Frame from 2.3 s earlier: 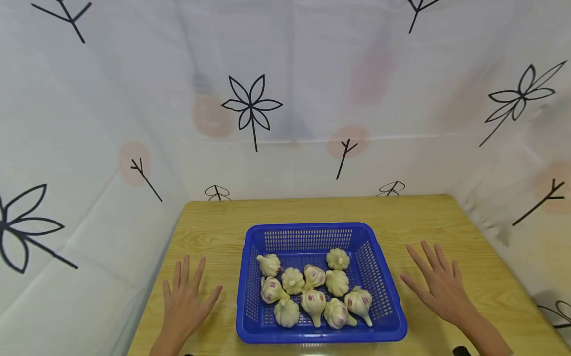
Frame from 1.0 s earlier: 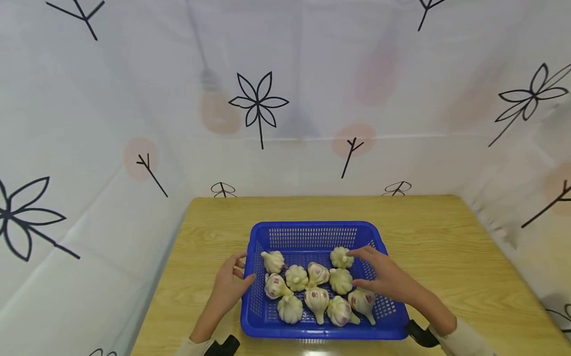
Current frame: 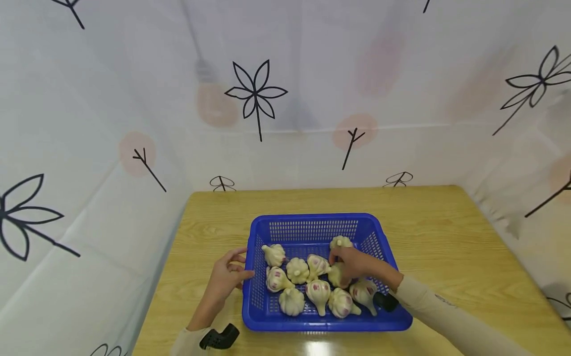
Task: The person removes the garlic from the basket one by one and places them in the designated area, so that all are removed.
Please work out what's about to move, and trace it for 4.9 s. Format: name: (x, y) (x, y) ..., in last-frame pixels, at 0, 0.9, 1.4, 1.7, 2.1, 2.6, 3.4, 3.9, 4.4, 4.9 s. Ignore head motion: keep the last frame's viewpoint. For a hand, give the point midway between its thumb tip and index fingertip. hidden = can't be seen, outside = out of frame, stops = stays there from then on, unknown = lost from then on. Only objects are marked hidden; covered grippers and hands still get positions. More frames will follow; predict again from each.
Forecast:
white garlic bulb: (337, 275) (338, 265) (349, 251) (362, 240) (378, 229) (395, 221) (400, 226) (398, 234) stops
right hand: (347, 278) (345, 269) (355, 254) (367, 241) (383, 230) (400, 220) (407, 224) (406, 231) (409, 232) (415, 230)

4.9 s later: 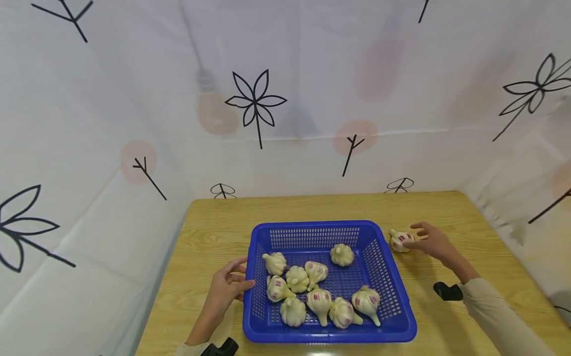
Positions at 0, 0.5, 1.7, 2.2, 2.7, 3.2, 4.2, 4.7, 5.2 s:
white garlic bulb: (342, 255) (342, 255) (342, 255) (341, 257) (336, 265) (334, 270) (358, 248) (399, 227) (421, 225)
right hand: (417, 237) (410, 229) (350, 252) (347, 255) (339, 261) (339, 270) (361, 250) (401, 229) (424, 225)

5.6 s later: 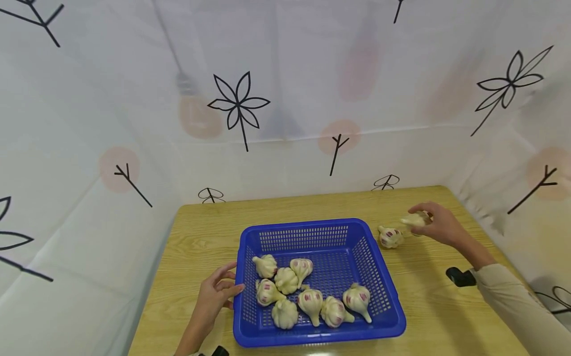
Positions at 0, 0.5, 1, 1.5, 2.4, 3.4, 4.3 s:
white garlic bulb: (415, 222) (417, 228) (413, 233) stops
right hand: (419, 222) (424, 228) (421, 228) (421, 227) (433, 217) (369, 226) (323, 253)

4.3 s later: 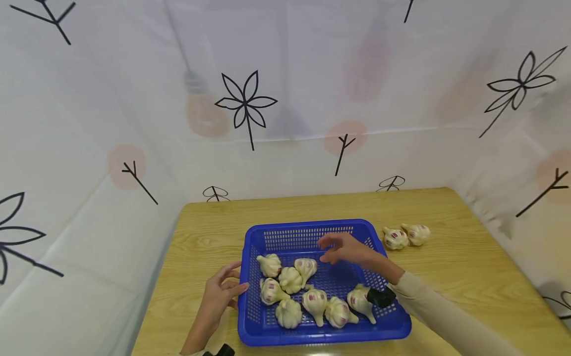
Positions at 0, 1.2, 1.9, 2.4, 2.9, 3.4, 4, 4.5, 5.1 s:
white garlic bulb with purple marks: (305, 268) (316, 263) (360, 237) (393, 225) (417, 223) (431, 221) (441, 224) (443, 230) (442, 231)
right hand: (328, 253) (321, 263) (366, 233) (401, 221) (428, 219) (443, 218) (451, 221) (450, 226) (456, 223)

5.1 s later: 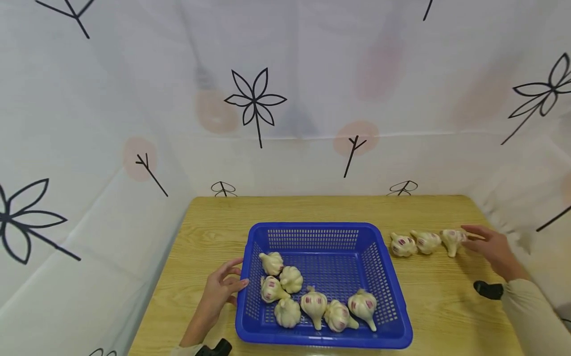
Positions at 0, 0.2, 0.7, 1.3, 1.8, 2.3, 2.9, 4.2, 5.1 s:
white garlic bulb with purple marks: (313, 306) (313, 306) (313, 306) (313, 306) (313, 306) (313, 306) (312, 305) (328, 280) (366, 264)
right hand: (470, 233) (476, 231) (465, 226) (415, 233) (373, 256) (341, 276) (318, 302) (334, 281) (374, 262)

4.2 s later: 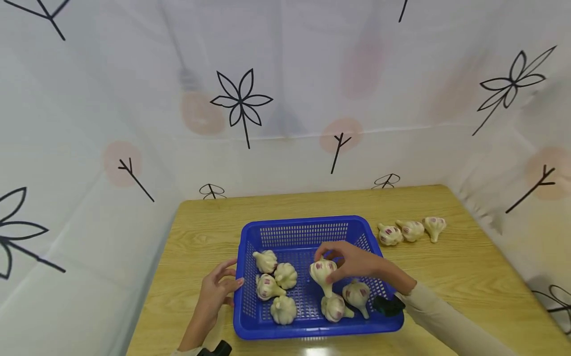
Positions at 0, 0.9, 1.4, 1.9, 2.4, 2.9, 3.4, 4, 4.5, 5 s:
white garlic bulb with purple marks: (323, 273) (358, 254) (379, 250) (391, 245) (396, 247) (397, 252) (401, 258) stops
right hand: (329, 274) (366, 251) (386, 247) (398, 242) (403, 244) (404, 247) (405, 256) (407, 257) (410, 256) (414, 248)

